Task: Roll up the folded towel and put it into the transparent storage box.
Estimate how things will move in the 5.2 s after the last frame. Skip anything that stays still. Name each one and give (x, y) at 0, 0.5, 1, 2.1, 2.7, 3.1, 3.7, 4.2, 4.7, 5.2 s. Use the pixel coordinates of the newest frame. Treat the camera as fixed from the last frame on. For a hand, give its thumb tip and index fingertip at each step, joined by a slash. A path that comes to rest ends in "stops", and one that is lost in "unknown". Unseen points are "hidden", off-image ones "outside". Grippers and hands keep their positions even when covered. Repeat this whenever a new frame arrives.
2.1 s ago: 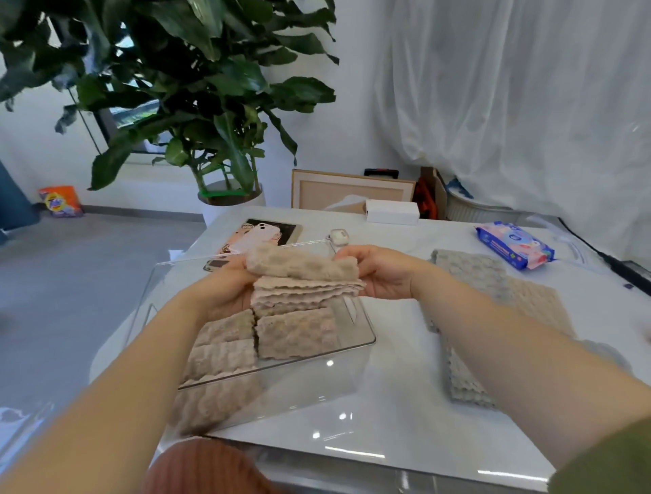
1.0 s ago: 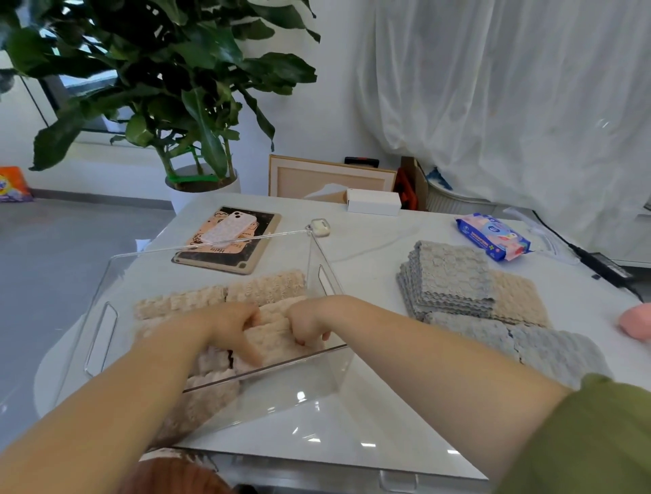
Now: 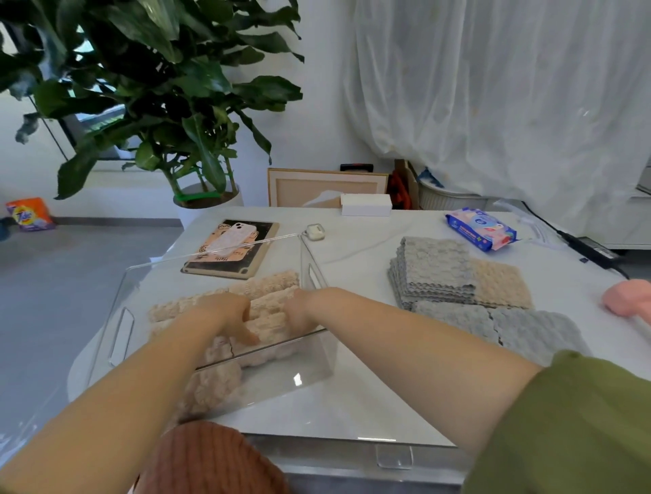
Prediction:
beige textured towel: (501, 283) (501, 283) (501, 283) (536, 272) (390, 270) (275, 342) (264, 352) (265, 353) (277, 357) (277, 357)
gray textured towel: (539, 334) (539, 334) (539, 334) (539, 334) (539, 334) (539, 334) (539, 334) (539, 334) (539, 334) (544, 350)
left hand: (259, 340)/(245, 319) (276, 300)/(271, 293) (451, 257)/(452, 262) (539, 265)/(529, 255) (379, 265)/(369, 261) (244, 349)/(260, 361) (257, 341)/(245, 318) (249, 347)/(246, 329) (317, 268)/(323, 272) (491, 327)/(492, 331)
right hand: (291, 320)/(293, 316) (347, 285)/(326, 299) (550, 279)/(534, 277) (553, 280)/(546, 270) (427, 282)/(425, 269) (289, 334)/(293, 339) (298, 361)/(299, 357) (299, 352)/(294, 339) (405, 248)/(376, 263) (555, 320)/(543, 309)

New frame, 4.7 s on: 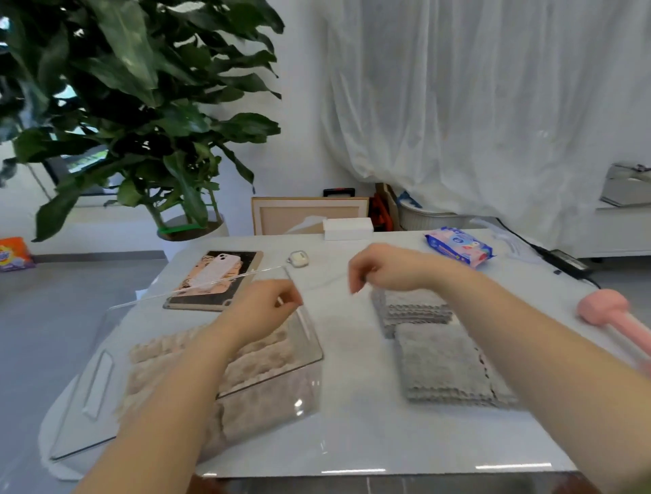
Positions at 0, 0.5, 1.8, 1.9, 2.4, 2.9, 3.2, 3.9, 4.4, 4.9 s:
gray textured towel: (503, 382) (522, 366) (516, 327) (520, 324) (516, 331) (406, 325) (249, 338) (340, 374) (254, 337) (256, 343)
transparent storage box: (193, 372) (193, 372) (193, 372) (193, 372) (193, 372) (193, 372) (193, 372) (293, 367) (303, 362) (303, 362)
left hand: (296, 300)/(302, 304) (470, 347)/(472, 350) (515, 329)/(496, 320) (504, 328)/(504, 320) (491, 316)/(497, 317) (380, 299)/(374, 316) (236, 340)/(220, 343) (328, 396)/(322, 390) (226, 347)/(225, 334) (227, 362)/(220, 338)
right hand: (379, 275)/(353, 292) (532, 335)/(520, 325) (550, 337)/(533, 322) (554, 338)/(537, 322) (545, 341)/(567, 334) (450, 312)/(442, 322) (279, 335)/(275, 334) (380, 363)/(370, 379) (279, 335)/(262, 342) (283, 341)/(272, 344)

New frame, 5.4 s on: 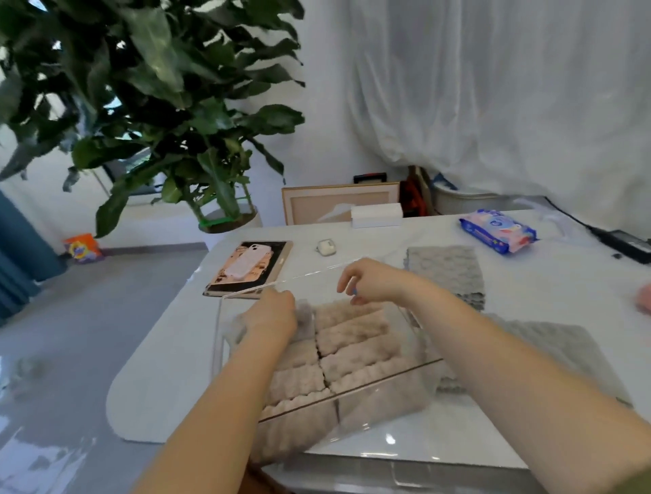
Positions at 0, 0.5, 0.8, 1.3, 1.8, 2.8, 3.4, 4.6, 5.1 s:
gray textured towel: (302, 322) (289, 329) (284, 326) (286, 327) (281, 328) (284, 320) stops
gray textured towel: (565, 354) (565, 354) (565, 354) (565, 354) (565, 354) (562, 361) (580, 336) (281, 344) (282, 353)
left hand: (274, 313)/(280, 303) (273, 341)/(267, 318) (256, 328)/(261, 316) (253, 336)/(271, 304) (260, 333)/(266, 306) (552, 356)/(514, 331) (570, 327)/(563, 324) (249, 348)/(255, 343) (245, 376)/(250, 368)
right hand: (362, 288)/(342, 294) (335, 328)/(329, 331) (309, 354)/(290, 351) (311, 351)/(299, 346) (319, 334)/(307, 337) (582, 359)/(591, 361) (597, 346)/(576, 333) (318, 338)/(300, 354) (323, 345)/(312, 372)

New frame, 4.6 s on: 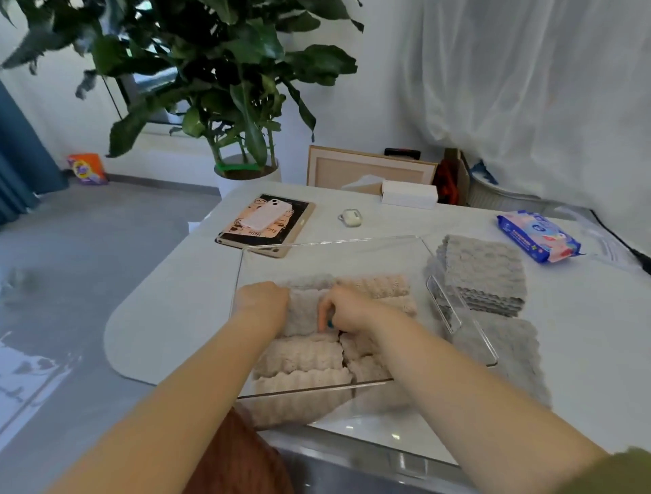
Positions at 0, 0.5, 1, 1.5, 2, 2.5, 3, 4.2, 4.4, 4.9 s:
gray textured towel: (301, 311) (302, 320) (311, 322) (312, 313) (307, 319) (302, 319) (312, 320) (296, 311) stops
gray textured towel: (509, 351) (509, 351) (509, 351) (509, 351) (509, 351) (509, 351) (509, 351) (506, 352) (533, 355) (603, 353)
left hand: (266, 308)/(271, 304) (259, 337)/(264, 328) (275, 310)/(279, 300) (304, 326)/(304, 292) (280, 320)/(297, 292) (267, 312)/(279, 302) (301, 325)/(300, 289) (526, 338)/(482, 321) (580, 354)/(526, 327) (603, 333)/(603, 321)
right hand: (341, 312)/(318, 325) (348, 321)/(333, 347) (373, 318)/(352, 339) (422, 328)/(396, 341) (357, 325)/(354, 314) (328, 317)/(328, 315) (381, 292)/(371, 283) (542, 366)/(539, 349) (572, 358)/(569, 346) outside/(640, 340)

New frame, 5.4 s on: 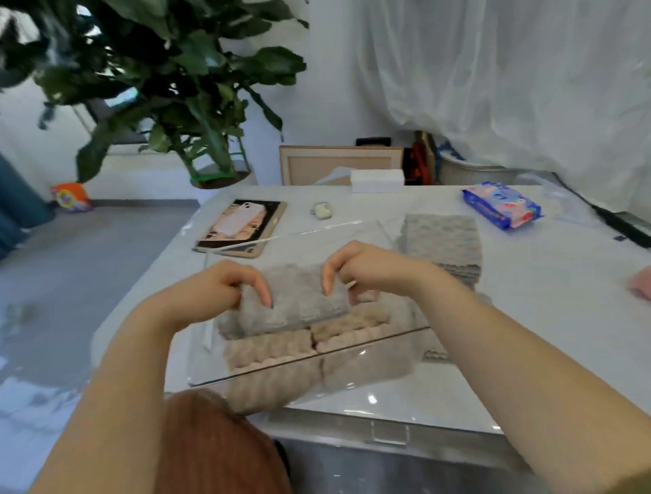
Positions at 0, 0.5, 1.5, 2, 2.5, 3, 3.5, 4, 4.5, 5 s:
gray textured towel: (288, 298) (271, 333) (273, 327) stops
gray textured towel: (437, 346) (437, 346) (437, 346) (482, 324) (575, 307) (584, 301) (300, 317) (274, 360) (298, 337) (298, 337)
left hand: (235, 304)/(268, 312) (258, 344)/(251, 330) (413, 261)/(423, 265) (470, 332)/(417, 303) (538, 298)/(529, 292) (510, 284)/(528, 270) (237, 322)/(269, 335) (247, 346)/(251, 343) (270, 321)/(258, 324) (413, 255)/(426, 251)
right hand: (351, 280)/(329, 295) (293, 337)/(290, 323) (518, 276)/(520, 284) (534, 350)/(528, 355) (561, 300)/(548, 293) (572, 322)/(594, 302) (350, 293)/(323, 308) (316, 374)/(278, 377) (381, 290)/(361, 304) (525, 294)/(499, 299)

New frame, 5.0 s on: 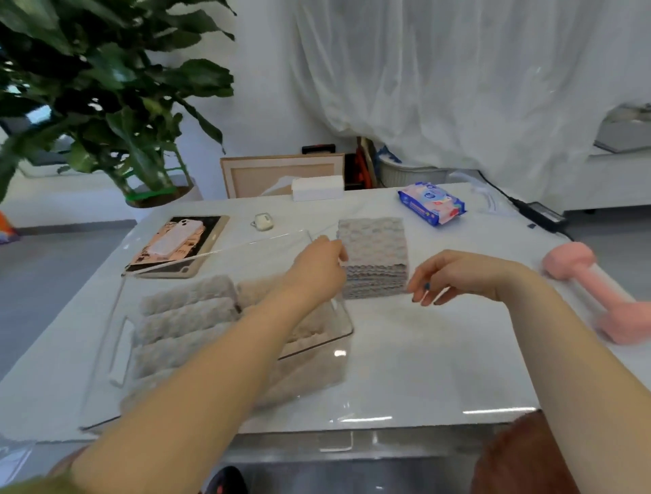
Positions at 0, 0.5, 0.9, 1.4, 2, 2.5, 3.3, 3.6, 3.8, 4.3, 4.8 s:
gray textured towel: (372, 241) (377, 241) (381, 222) (279, 223) (272, 281) (271, 290) (268, 280) stops
gray textured towel: hidden hidden (371, 257) (371, 257) (371, 257) (371, 257) (371, 257) (375, 252) (381, 252) (399, 247) (349, 227)
left hand: (330, 262)/(345, 256) (359, 252)/(337, 234) (379, 224)/(365, 212) (255, 222)/(261, 217) (262, 300)/(261, 288) (245, 291)/(253, 292) (357, 227)/(360, 230) (363, 256)/(341, 240) (369, 263)/(336, 239) (404, 245)/(397, 235) (331, 221)/(336, 207)
right hand: (434, 288)/(412, 295) (409, 244)/(408, 254) (394, 230)/(398, 220) (317, 227)/(298, 215) (290, 281)/(288, 278) (291, 279)/(286, 278) (454, 266)/(427, 264) (452, 288)/(438, 283) (411, 264)/(407, 258) (413, 260)/(422, 250) (371, 239)/(365, 206)

